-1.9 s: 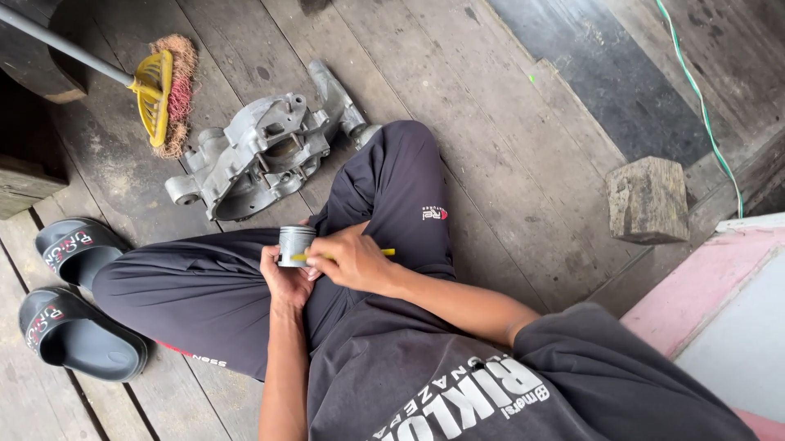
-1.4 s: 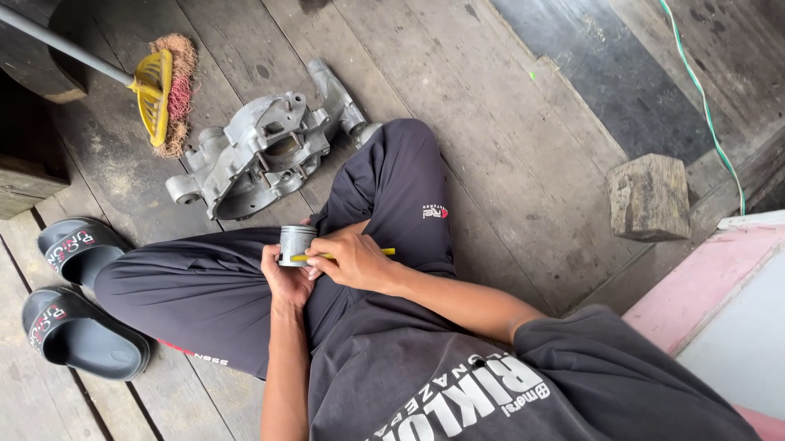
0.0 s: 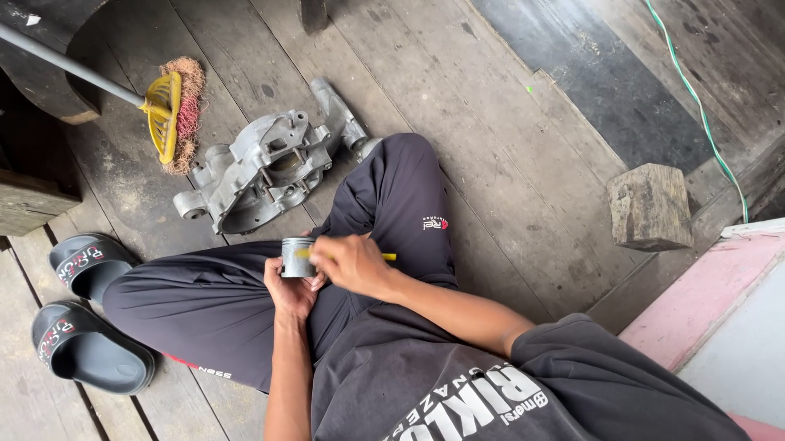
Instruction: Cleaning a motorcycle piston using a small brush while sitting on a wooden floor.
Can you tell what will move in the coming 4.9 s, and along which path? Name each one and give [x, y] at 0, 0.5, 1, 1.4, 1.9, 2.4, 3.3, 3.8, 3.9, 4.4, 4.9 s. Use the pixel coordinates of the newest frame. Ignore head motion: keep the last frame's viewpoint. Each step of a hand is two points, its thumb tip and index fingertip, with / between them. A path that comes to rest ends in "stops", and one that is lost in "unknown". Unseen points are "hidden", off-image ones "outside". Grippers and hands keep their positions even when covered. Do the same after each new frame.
silver metal piston: [297, 257] [286, 266] [285, 264] [288, 264] [259, 256] [217, 276] [270, 304] [252, 298] [253, 297] [248, 269] [241, 263]
small yellow brush: [310, 254] [304, 276] [301, 278] [301, 251] [259, 254] [242, 251] [295, 307] [314, 281] [314, 286] [284, 232] [275, 283]
left hand: [277, 257]/[307, 231] [261, 266]/[296, 249] [262, 262]/[293, 252] [270, 261]/[296, 240] [238, 258]/[256, 231] [182, 303]/[135, 308] [235, 317]/[262, 239] [213, 313]/[243, 232] [212, 312]/[252, 236] [201, 284]/[251, 213] [196, 267]/[252, 241]
right hand: [316, 259]/[319, 259] [304, 278]/[307, 278] [300, 279]/[300, 278] [306, 257]/[308, 255] [265, 258]/[269, 259] [232, 271]/[237, 268] [302, 306]/[305, 317] [322, 276]/[322, 289] [333, 288]/[322, 273] [300, 236]/[295, 221] [278, 276]/[288, 290]

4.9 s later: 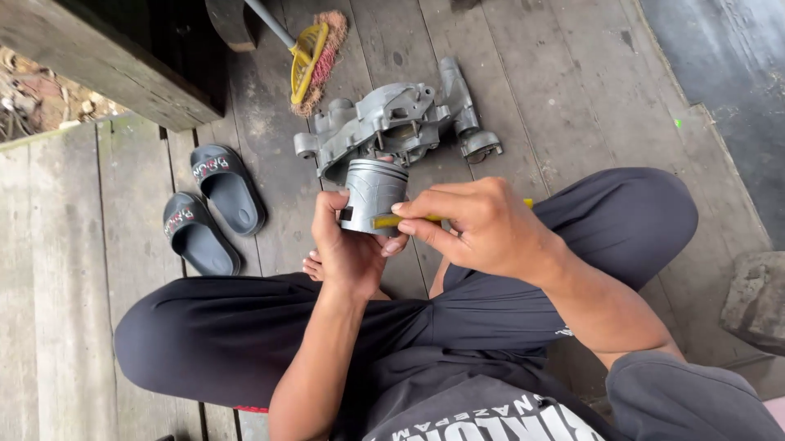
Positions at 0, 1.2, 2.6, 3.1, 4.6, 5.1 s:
silver metal piston: [374, 196] [370, 197] [378, 203] [378, 214] [385, 236] [373, 222]
small yellow brush: [401, 220] [396, 220] [437, 183] [429, 196] [446, 198] [424, 221]
left hand: [342, 186]/[388, 181] [335, 192]/[383, 151] [356, 203]/[387, 155] [356, 214]/[382, 157] [353, 240]/[389, 162] [347, 223]/[379, 158]
right hand: [405, 216]/[410, 230] [402, 220]/[407, 231] [439, 186]/[426, 180] [433, 198]/[421, 194] [452, 201]/[455, 193] [430, 219]/[427, 228]

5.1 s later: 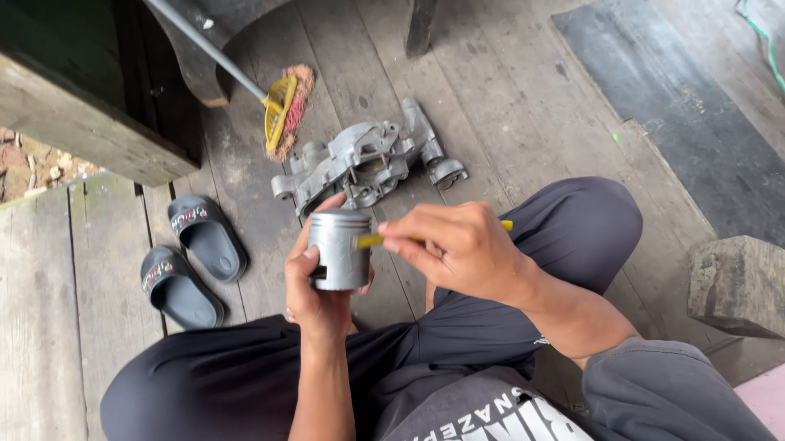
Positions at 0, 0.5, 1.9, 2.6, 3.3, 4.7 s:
silver metal piston: [340, 249] [344, 269] [335, 279] [332, 277] [336, 278] [345, 275]
small yellow brush: [384, 239] [390, 237] [369, 279] [360, 310] [371, 278] [379, 282]
left hand: [314, 252]/[338, 190] [319, 269]/[345, 214] [307, 277]/[337, 223] [306, 273]/[340, 222] [309, 280]/[345, 224] [314, 278]/[349, 212]
right hand: [389, 237]/[388, 245] [400, 241]/[398, 232] [383, 278]/[376, 272] [380, 306]/[371, 299] [384, 277]/[381, 273] [391, 285]/[388, 272]

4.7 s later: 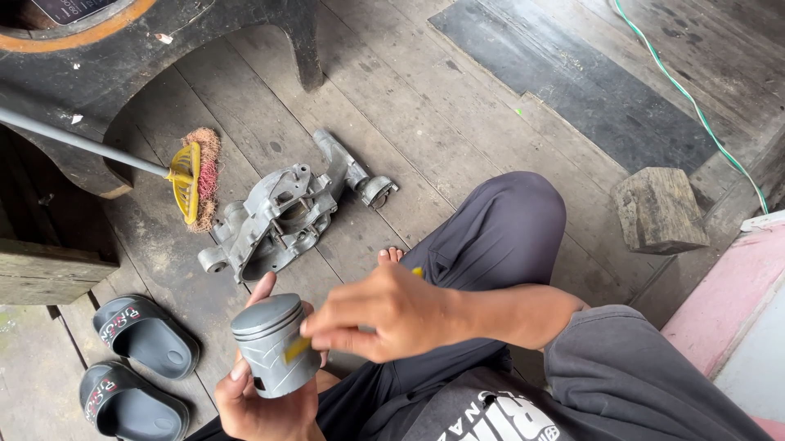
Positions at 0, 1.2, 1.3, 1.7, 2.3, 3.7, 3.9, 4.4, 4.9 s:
silver metal piston: [276, 345] [282, 338] [296, 334] [289, 319] [289, 324] [285, 331] [276, 339] [276, 343] [287, 333]
small yellow brush: [305, 344] [317, 304] [328, 282] [312, 331] [310, 344] [309, 332] [302, 370] [298, 299] [311, 317]
left hand: [238, 363]/[266, 278] [236, 345]/[292, 270] [244, 347]/[296, 263] [245, 337]/[285, 253] [246, 338]/[287, 262] [249, 348]/[273, 275] [234, 356]/[273, 281] [242, 368]/[263, 275] [261, 358]/[263, 273]
right hand: [320, 342]/[312, 331] [330, 310]/[316, 296] [329, 290]/[317, 278] [308, 328]/[300, 323] [313, 325]/[310, 325] [321, 334]/[310, 327] [316, 360]/[308, 355] [304, 300]/[298, 299] [312, 318]/[309, 315]

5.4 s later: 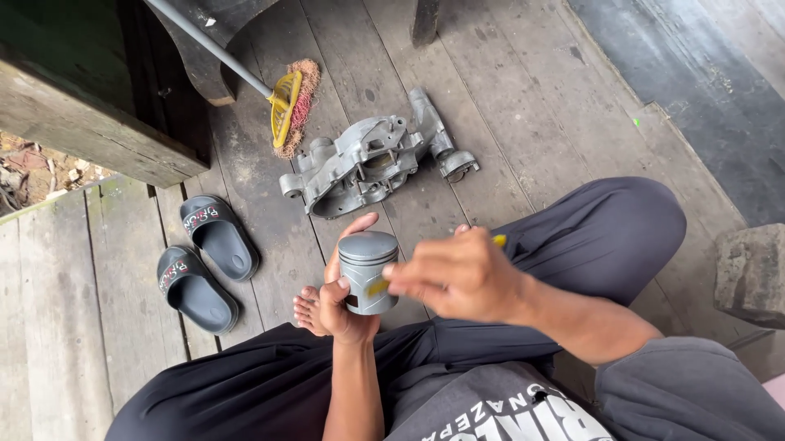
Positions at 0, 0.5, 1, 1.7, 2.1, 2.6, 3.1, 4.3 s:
silver metal piston: [369, 273] [370, 272] [369, 281] [370, 275] [373, 278] [380, 265] [400, 257] [366, 276]
small yellow brush: [386, 284] [407, 245] [405, 251] [402, 262] [410, 245] [414, 248] [397, 254] [394, 294]
left hand: [347, 286]/[365, 211] [356, 290]/[366, 222] [350, 301]/[365, 227] [351, 294]/[366, 220] [350, 296]/[372, 220] [378, 281]/[370, 217] [413, 274]/[389, 216] [339, 280]/[377, 227]
right hand: [392, 279]/[388, 282] [412, 244]/[406, 241] [406, 258]/[403, 248] [406, 258]/[402, 255] [412, 245]/[408, 237] [413, 243]/[414, 240] [399, 251]/[399, 252] [401, 286]/[397, 283]

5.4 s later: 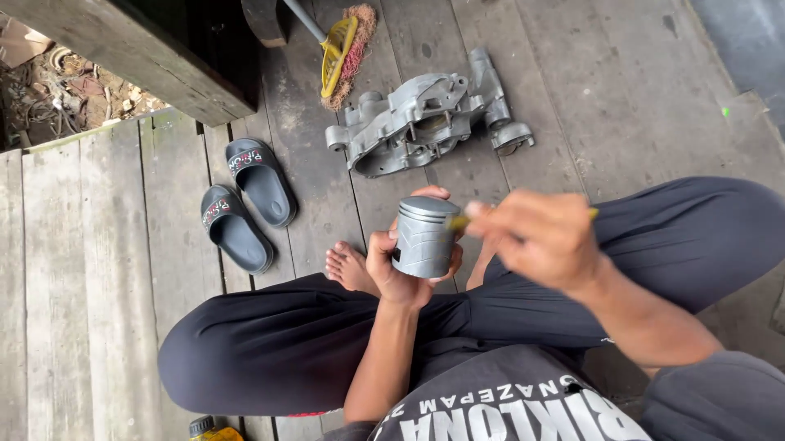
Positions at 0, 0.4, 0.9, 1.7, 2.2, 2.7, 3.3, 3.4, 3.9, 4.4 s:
silver metal piston: [426, 236] [421, 239] [416, 238] [415, 238] [411, 239] [412, 243] [401, 243] [406, 244] stops
small yellow brush: [469, 222] [436, 274] [431, 276] [459, 228] [460, 220] [471, 219] [426, 279] [450, 234] [457, 229] [458, 226]
left hand: [383, 240]/[429, 190] [382, 239]/[426, 189] [385, 238]/[432, 190] [388, 240]/[427, 186] [381, 252]/[416, 189] [383, 250]/[425, 185] [367, 247]/[414, 194] [372, 249]/[414, 195] [378, 253]/[418, 198] [375, 245]/[417, 196]
right hand: [467, 227]/[453, 225] [462, 234]/[445, 235] [447, 268]/[436, 270] [458, 257]/[447, 255] [467, 223]/[459, 218] [470, 222]/[461, 209] [436, 275]/[421, 277] [461, 232]/[459, 244] [468, 230]/[464, 239] [470, 228]/[465, 220]

